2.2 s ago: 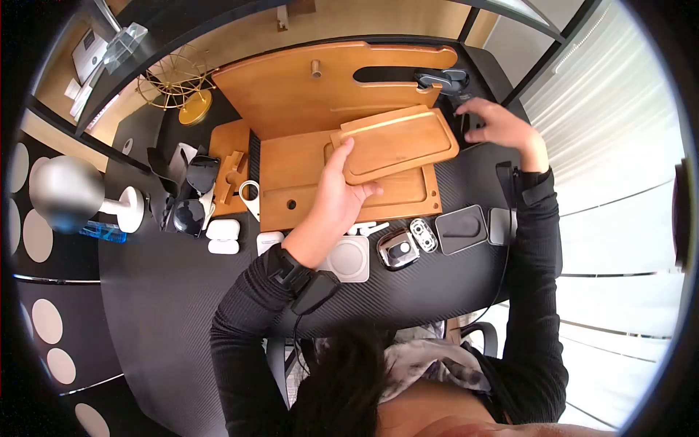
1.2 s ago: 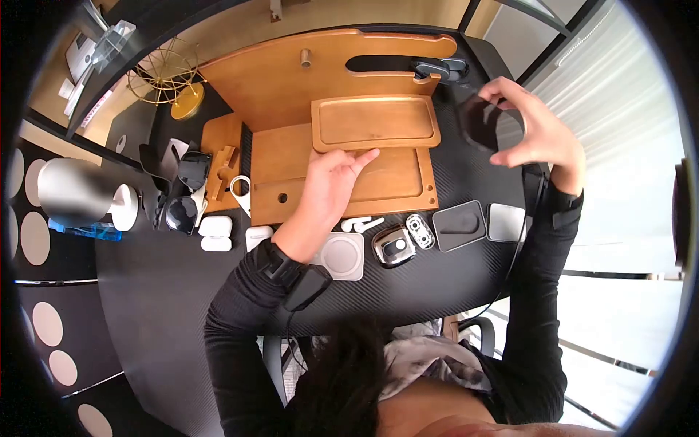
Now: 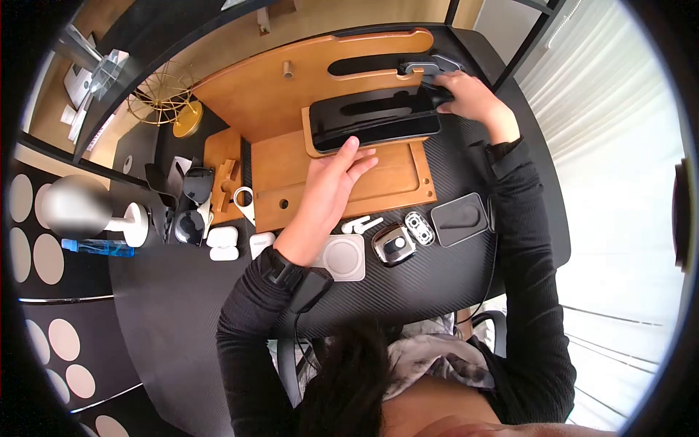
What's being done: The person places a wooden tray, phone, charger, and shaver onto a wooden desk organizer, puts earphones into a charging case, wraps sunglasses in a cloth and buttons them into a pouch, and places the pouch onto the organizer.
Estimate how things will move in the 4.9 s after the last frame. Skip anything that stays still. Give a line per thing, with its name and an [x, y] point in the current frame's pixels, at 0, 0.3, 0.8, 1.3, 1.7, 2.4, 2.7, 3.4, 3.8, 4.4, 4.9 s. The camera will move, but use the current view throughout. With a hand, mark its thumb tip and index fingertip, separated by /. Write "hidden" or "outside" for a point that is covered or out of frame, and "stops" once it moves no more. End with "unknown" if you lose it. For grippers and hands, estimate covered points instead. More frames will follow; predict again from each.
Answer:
small wooden tray: [366, 131] [366, 131] [365, 137] [365, 140] [367, 143] stops
black smartphone: [375, 117] [374, 117] [367, 119] [364, 120] [363, 121] [363, 129] stops
smartwatch with dark strap: [434, 68] [438, 37] [420, 62] stops
silver tin lid: [499, 213] [499, 213] [499, 213] [502, 212] [503, 212] [457, 223] [439, 211] [374, 160] [377, 155] stops
shallow metal tin base: [459, 220] [459, 220] [459, 220] [459, 220] [459, 220] [459, 220] [439, 213] [373, 164] hidden hidden hidden
black and chrome shaver body: [393, 245] [393, 245] [393, 245] [393, 245] [393, 245] [393, 245] [393, 245] [393, 245] [388, 243] [382, 242] [381, 236]
twin rotary shaver head: [418, 227] [418, 227] [418, 227] [418, 227] [418, 227] [418, 227] [418, 227] [418, 227] [415, 226] [398, 223] [399, 233]
left hand: [346, 140]/[358, 135] [359, 150]/[365, 142] [351, 142]/[312, 120] [361, 148]/[302, 114] [361, 148]/[304, 116] [365, 285]/[384, 246] [383, 278]/[402, 241] [393, 269]/[401, 223] [387, 262]/[387, 211] [385, 260]/[382, 212] [380, 259]/[373, 205]
right hand: [441, 111]/[434, 81] [454, 68]/[443, 50] [449, 106]/[448, 97] [429, 141]/[448, 137] [511, 233]/[492, 184] [470, 239]/[445, 207] [455, 224]/[438, 190] [412, 194]/[401, 153] [427, 244]/[413, 222] [401, 250]/[394, 206] [403, 252]/[389, 218]

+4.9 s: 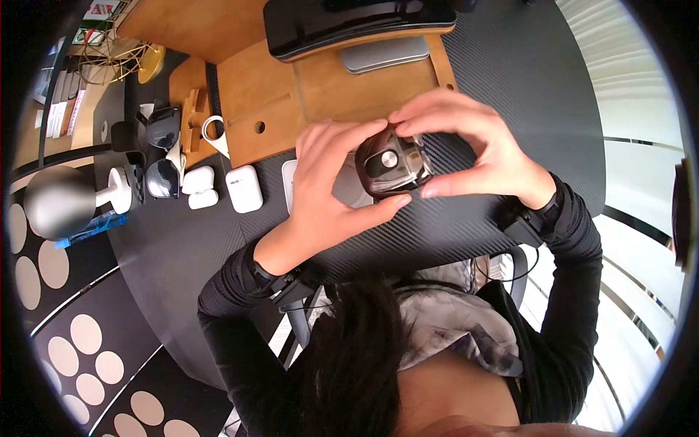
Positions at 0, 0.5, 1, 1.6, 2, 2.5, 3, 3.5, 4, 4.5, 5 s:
black and chrome shaver body: [391, 163] [434, 83] [427, 89] [422, 77] stops
twin rotary shaver head: [418, 160] [455, 94] [430, 108] [428, 97] stops
white magnetic power bank: [328, 185] [332, 185] [331, 179] [349, 91] stops
white earbud charging case: [244, 188] [244, 188] [244, 188] [244, 188] [244, 188] [323, 178] [320, 182] [334, 178] [327, 197] [353, 192] [355, 192]
pair of white earbuds: [359, 142] [359, 142] [359, 142] [359, 142] [359, 142] [363, 164] [385, 172] [383, 190] [385, 204] [384, 194] [375, 201]
left hand: [391, 194]/[378, 119] [312, 220]/[327, 157] [315, 214]/[324, 151] [342, 127]/[335, 91] [234, 201]/[218, 165] [333, 194]/[325, 149] [339, 192]/[331, 149] [349, 198]/[339, 139] [355, 218]/[329, 162] [363, 235]/[370, 174] [364, 241]/[366, 163]
right hand: [424, 188]/[403, 139] [442, 111]/[448, 76] [449, 120]/[447, 92] [440, 100]/[439, 79] [391, 170]/[358, 150] [388, 172]/[374, 158] [392, 177]/[386, 159] [384, 212]/[373, 191] [383, 226]/[363, 201] [382, 211]/[364, 182] [376, 211]/[363, 190]

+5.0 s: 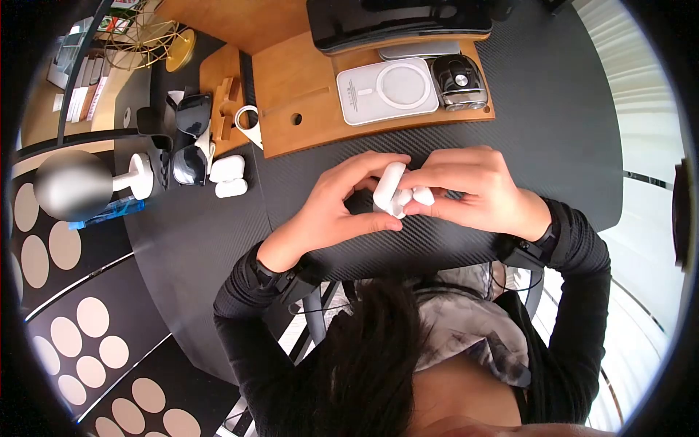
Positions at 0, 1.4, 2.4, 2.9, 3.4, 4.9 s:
white earbud charging case: [390, 189] [391, 190] [393, 205] [399, 212] [400, 208] hidden
white flip-top earbud case cover: [228, 175] [228, 175] [228, 175] [228, 175] [272, 202] [374, 190]
left hand: [397, 237]/[403, 161] [395, 232]/[397, 157] [397, 239]/[392, 132] [236, 210]/[227, 167] [282, 220]/[270, 173] [374, 226]/[375, 148]
right hand: [413, 208]/[402, 186] [407, 212]/[410, 189] [413, 220]/[401, 201] [408, 215]/[395, 191] [412, 215]/[407, 193] [435, 192]/[418, 179]

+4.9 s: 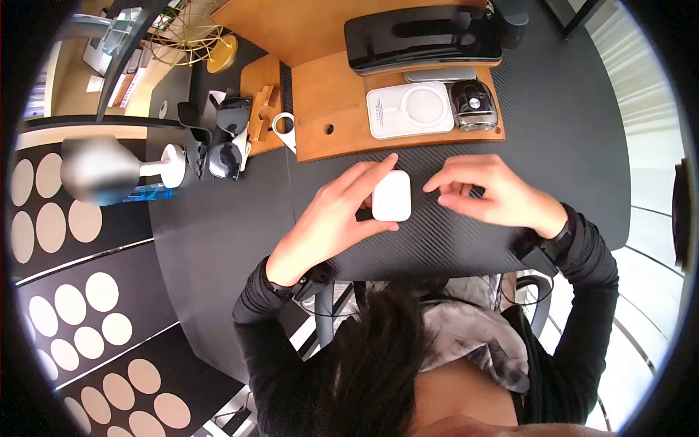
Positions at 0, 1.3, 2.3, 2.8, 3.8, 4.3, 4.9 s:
white flip-top earbud case cover: [391, 196] [386, 78] stops
dark sunglasses with cloth: [229, 138] [229, 138] [214, 139] [431, 105] [414, 202] [400, 292] [434, 131]
black leather glasses pouch: [194, 129] [194, 129] [194, 129] [194, 129] [184, 144] [333, 118] [375, 151]
left hand: [389, 229]/[395, 159] [393, 90]/[369, 49] [219, 156]/[209, 139] [435, 185]/[454, 127] [179, 144]/[171, 142] [345, 161]/[308, 121] [409, 238]/[388, 186]
right hand: [445, 201]/[430, 188] [455, 198]/[447, 195] [453, 194]/[444, 193] [441, 172]/[431, 124] [427, 213]/[421, 192] [437, 295]/[420, 278] [453, 170]/[465, 157]

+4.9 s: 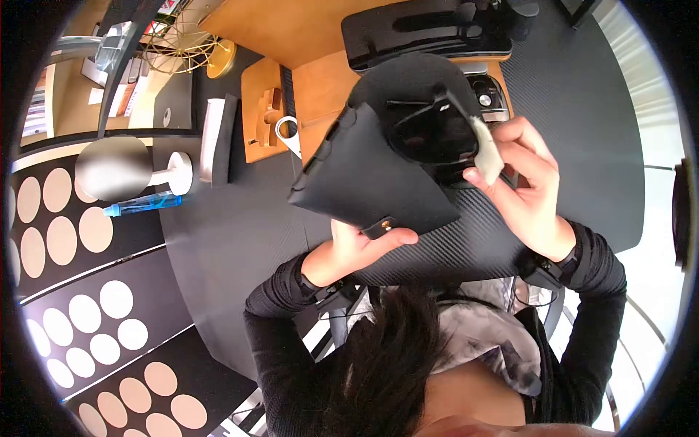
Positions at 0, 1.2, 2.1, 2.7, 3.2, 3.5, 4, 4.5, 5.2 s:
black leather glasses pouch: [382, 153] [400, 169] [408, 176] [423, 183] [370, 171] [248, 70] [265, 37] [222, 17] [222, 17]
flat gray folding case: [218, 139] [218, 139] [218, 139] [218, 139] [218, 139] [217, 141] [183, 132] [255, 61] [267, 53]
left hand: [419, 246]/[396, 192] [424, 232]/[426, 212] [421, 246]/[435, 198] [435, 246]/[435, 178] [260, 168]/[236, 112] [218, 153]/[197, 142] [208, 152]/[195, 133] [290, 114]/[271, 72] [255, 153]/[254, 130]
right hand: [464, 175]/[476, 161] [460, 217]/[434, 212] [439, 246]/[439, 229] [443, 221]/[450, 199] [414, 200]/[389, 118] [273, 77]/[225, 40] [281, 22]/outside [277, 100]/[223, 70] [293, 57]/[238, 27]

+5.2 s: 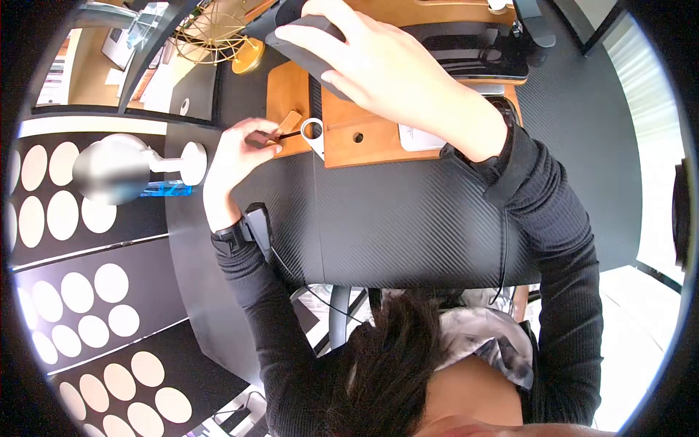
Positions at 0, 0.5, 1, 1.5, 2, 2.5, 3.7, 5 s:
flat gray folding case: [312, 52] [310, 52] [312, 50] [311, 50] [312, 58] [341, 36] stops
wooden phone stand panel: [287, 108] [287, 109] [293, 108] [294, 103] [295, 105] [313, 79] stops
white ring-shaped tool: [313, 134] [313, 134] [313, 134] [313, 134] [313, 134] hidden hidden [362, 6]
left hand: [277, 150]/[277, 127] [263, 138]/[272, 131] [271, 128]/[272, 110] [267, 115]/[273, 100] [296, 153]/[276, 123] [337, 142]/[329, 106] [324, 145]/[325, 106] [327, 145]/[323, 114]
right hand: [339, 60]/[294, 23] [335, 59]/[292, 22] [323, 59]/[291, 35] [326, 58]/[291, 36] [330, 54]/[286, 28] [308, 207]/[319, 198] [347, 203]/[353, 201] [384, 30]/[402, 36]

